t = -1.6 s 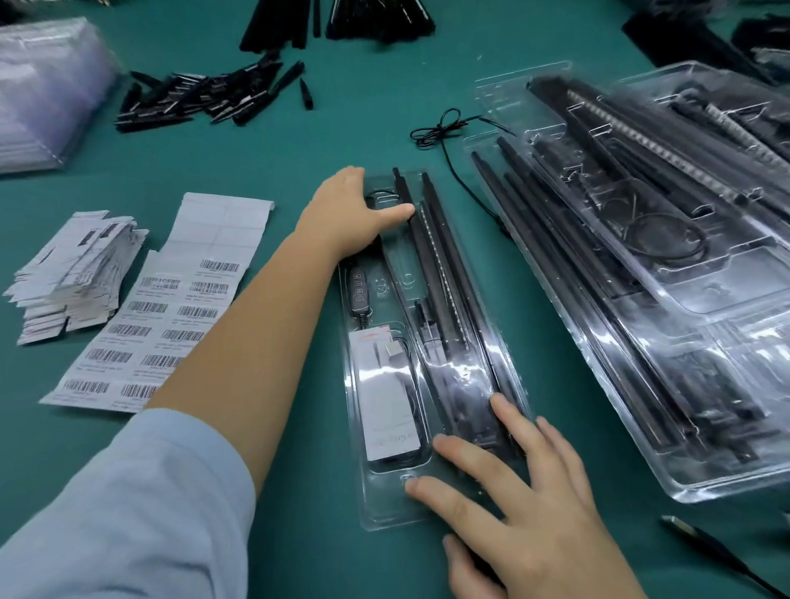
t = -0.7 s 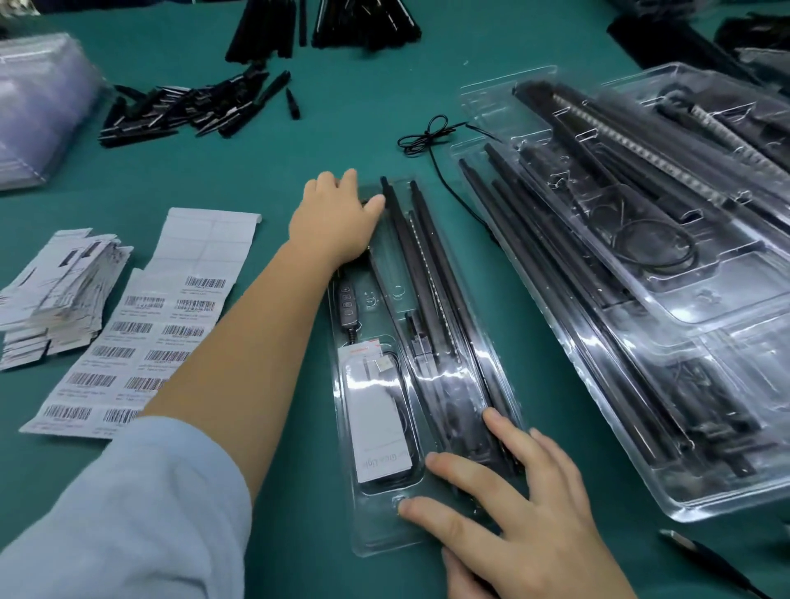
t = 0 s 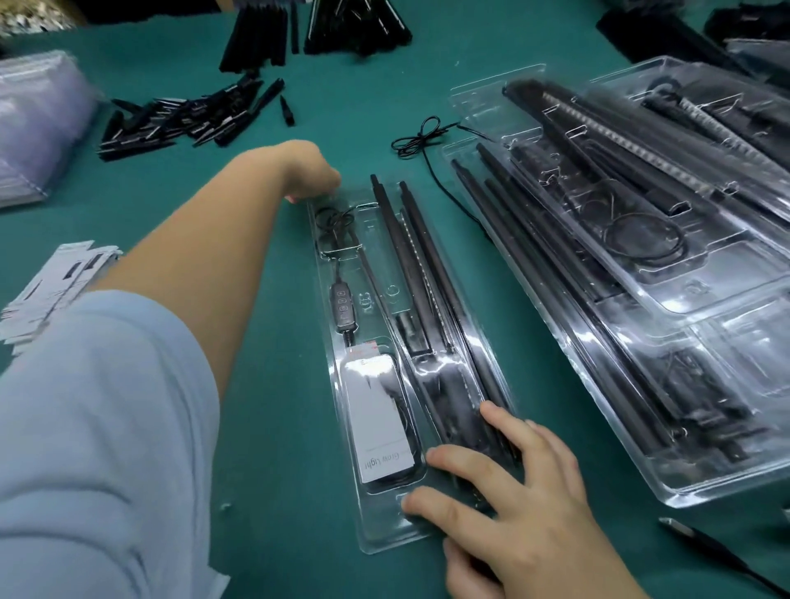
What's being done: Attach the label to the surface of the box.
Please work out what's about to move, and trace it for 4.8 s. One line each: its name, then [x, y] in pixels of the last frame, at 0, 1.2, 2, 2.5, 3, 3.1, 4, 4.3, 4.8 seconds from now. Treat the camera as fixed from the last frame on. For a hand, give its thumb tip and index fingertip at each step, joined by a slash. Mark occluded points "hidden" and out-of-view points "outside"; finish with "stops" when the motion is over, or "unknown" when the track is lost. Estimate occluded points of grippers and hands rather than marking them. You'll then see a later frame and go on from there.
clear blister pack with lamp kit and manual: [405, 352] [388, 369] [413, 352] [386, 337] [341, 313] [307, 311] [359, 408] [359, 402] [347, 428]
sheet of barcode labels: [143, 342] [143, 342] [143, 342] [143, 342] [143, 342] [143, 342] [143, 342] [170, 334] [134, 339]
single barcode sticker: [203, 291] [203, 291] [203, 291] [203, 291] [203, 291] [203, 291] [203, 291] [208, 286] [190, 263]
left hand: [331, 178]/[313, 195] [276, 198]/[286, 211] [375, 345]/[371, 337] [384, 332]/[360, 310] [330, 319]/[322, 307] [277, 306]/[277, 306] [201, 365]/[198, 339] [165, 385]/[92, 384] [114, 366]/[113, 347]
right hand: [453, 537]/[406, 506] [458, 540]/[433, 537] outside/[444, 596] [430, 450]/[430, 477] [420, 506]/[409, 483] [426, 545]/[459, 441] [437, 436]/[481, 483] [445, 437]/[472, 470] [428, 488]/[450, 379]

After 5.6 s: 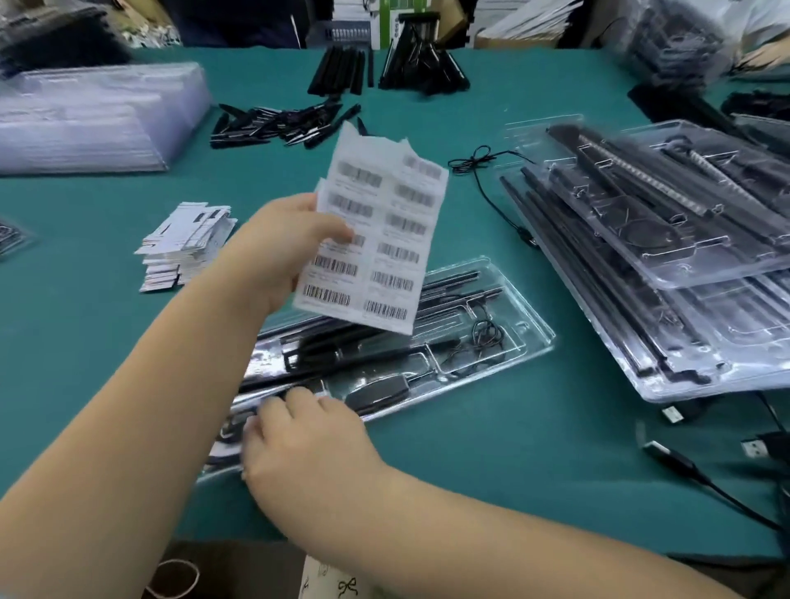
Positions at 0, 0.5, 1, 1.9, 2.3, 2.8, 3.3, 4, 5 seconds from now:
clear blister pack with lamp kit and manual: [377, 358] [328, 365] [330, 394] stops
sheet of barcode labels: [374, 237] [391, 253] [417, 318] [405, 349] [405, 343] [345, 245] [330, 259] stops
single barcode sticker: [422, 169] [396, 175] [436, 238] [423, 285] [443, 263] [489, 249] [437, 272] [443, 373] hidden
left hand: [347, 235]/[365, 215] [360, 265]/[373, 235] [379, 311]/[423, 293] [411, 277]/[404, 296] [409, 276]/[421, 287] [350, 252]/[325, 237] [439, 258]/[441, 271] [425, 364]/[418, 379] [432, 421]/[431, 379]
right hand: [269, 483]/[278, 494] [417, 387]/[435, 323] [431, 269]/[446, 234] [415, 270]/[429, 295] [460, 253]/[459, 282] [518, 237]/[503, 252] [443, 267]/[444, 271] [454, 360]/[462, 379] [439, 431]/[448, 356]

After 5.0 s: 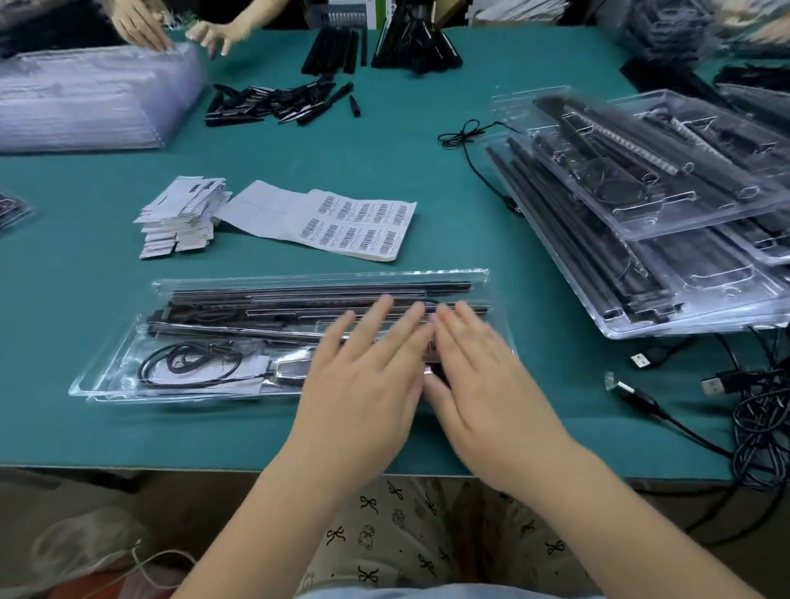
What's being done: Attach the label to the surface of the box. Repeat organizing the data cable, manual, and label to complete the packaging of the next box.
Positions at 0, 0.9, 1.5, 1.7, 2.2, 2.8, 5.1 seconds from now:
clear blister pack with lamp kit and manual: [302, 336] [315, 336] [319, 252] [324, 207] [360, 233] [372, 245] [248, 254]
single barcode sticker: hidden [432, 346] [442, 233] [437, 140] [434, 156] [449, 173] [288, 166]
left hand: [412, 362]/[414, 330] [167, 345]/[117, 333] [139, 290]/[172, 279] [223, 296]/[229, 284] [389, 326]/[384, 336] [362, 329]/[368, 340] unknown
right hand: [417, 369]/[430, 308] [476, 342]/[513, 308] [494, 227]/[490, 228] [381, 231]/[397, 219] [401, 260]/[422, 228] [402, 267]/[424, 230] [307, 281]/[315, 292]

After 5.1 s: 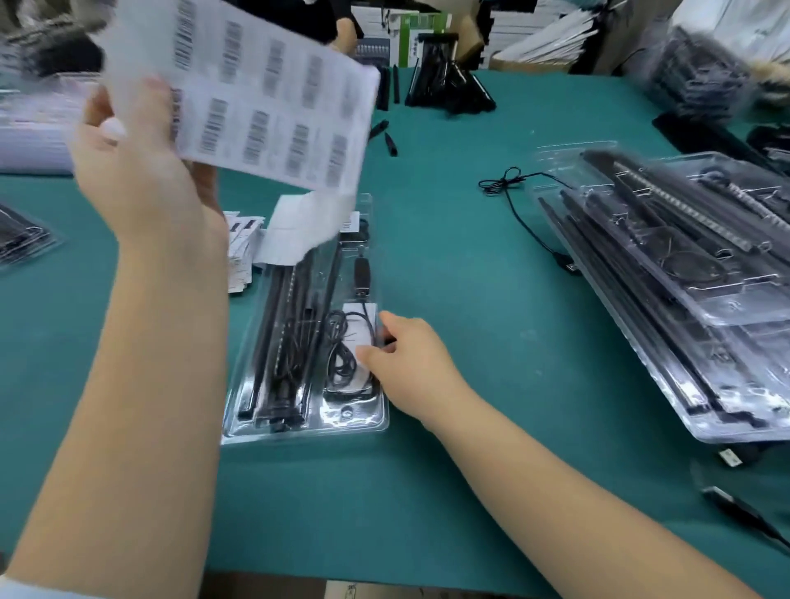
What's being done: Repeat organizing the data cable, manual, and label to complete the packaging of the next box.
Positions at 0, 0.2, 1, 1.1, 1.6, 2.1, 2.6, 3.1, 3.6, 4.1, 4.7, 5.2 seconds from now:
clear blister pack with lamp kit and manual: [311, 324] [291, 329] [330, 386] stops
sheet of barcode labels: hidden [317, 166] [399, 294] [383, 295] [302, 287] stops
clear blister tray with lamp kit: [685, 232] [685, 232] [685, 232] [685, 232] [685, 232] [685, 232] [705, 230] [610, 230] [448, 354] [474, 344] [450, 331] [380, 285]
black USB cable with inline controller: [509, 183] [509, 183] [509, 183] [509, 183] [509, 183] [509, 183] [509, 183] [499, 185] [389, 282] [415, 302] [401, 264] [451, 213]
right hand: [358, 342]/[367, 355] [321, 350]/[335, 352] [417, 335]/[404, 329] [419, 336]/[405, 356] [483, 438]/[478, 441] [677, 395]/[663, 370] [638, 431]/[644, 382] [644, 410]/[645, 374] [622, 415]/[623, 371] [457, 490]/[477, 425] [472, 507]/[472, 375] [492, 298]/[487, 258]

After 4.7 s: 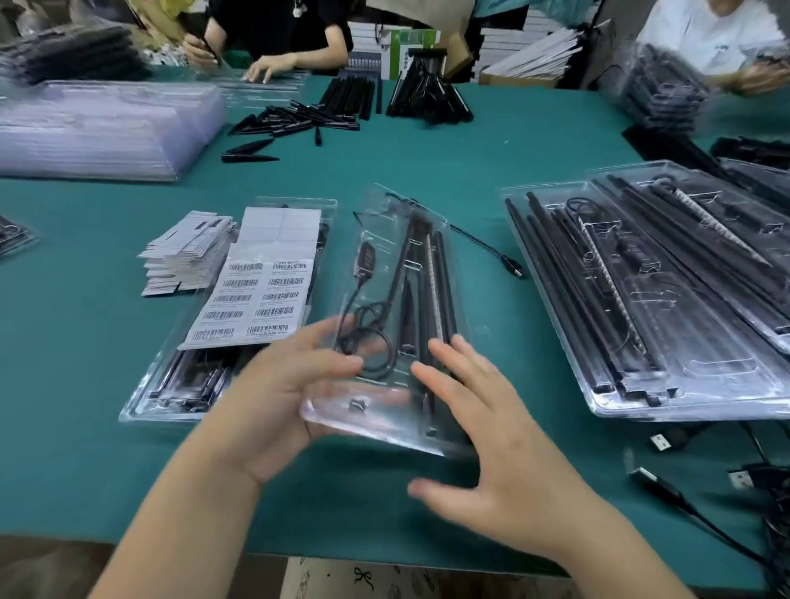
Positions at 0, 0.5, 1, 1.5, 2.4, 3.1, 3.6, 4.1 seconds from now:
clear blister tray with lamp kit: [397, 321] [325, 277] [471, 197] [394, 230] [392, 323] [392, 314] stops
clear plastic blister lid: hidden hidden hidden hidden [392, 323] [392, 314] [387, 312] [398, 307]
black USB cable with inline controller: [364, 262] [409, 214] [410, 141] [463, 401] [433, 302] [430, 290] [427, 274] [427, 274]
left hand: [369, 387]/[384, 334] [247, 258]/[301, 277] [385, 257]/[386, 237] [410, 288]/[448, 303] [466, 476]/[446, 378] [447, 424]/[447, 384] [434, 374]/[413, 394] [438, 389]/[426, 394]
right hand: [402, 482]/[404, 358] [423, 286]/[423, 250] [542, 68]/[525, 123] [429, 216]/[394, 250] [444, 300]/[471, 332] [471, 390]/[459, 381] [415, 398]/[426, 320] [408, 303]/[435, 258]

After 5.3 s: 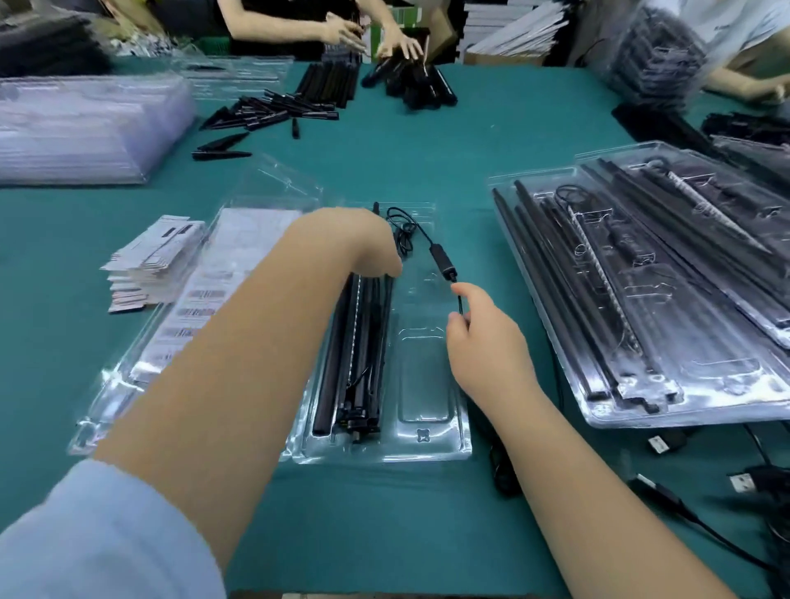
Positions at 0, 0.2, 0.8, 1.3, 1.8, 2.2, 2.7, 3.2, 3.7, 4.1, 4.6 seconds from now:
clear blister tray with lamp kit: [385, 340] [395, 333] [399, 336] [390, 335] [390, 335] [390, 335] [390, 335] [390, 335] [390, 335] [389, 328] [394, 323]
black USB cable with inline controller: [443, 263] [458, 258] [442, 263] [434, 266] [434, 273] [433, 279] [441, 278] [436, 293] [434, 316] [428, 295] [431, 293]
left hand: [397, 258]/[379, 250] [396, 232]/[384, 242] [407, 233]/[404, 210] [421, 233]/[410, 223] [440, 240]/[436, 216] [439, 258]/[436, 245] [426, 263]/[432, 246] [428, 293]/[444, 266] [444, 297]/[442, 271] [430, 279]/[436, 256] [432, 284]/[426, 262]
right hand: [456, 310]/[450, 279] [471, 305]/[468, 271] [454, 311]/[447, 277] [433, 324]/[419, 302] [431, 327]/[428, 310] [425, 336]/[425, 320] [456, 332]/[445, 327] [444, 350]/[464, 364] [405, 436]/[429, 401] [416, 450]/[421, 407] [425, 447]/[453, 356]

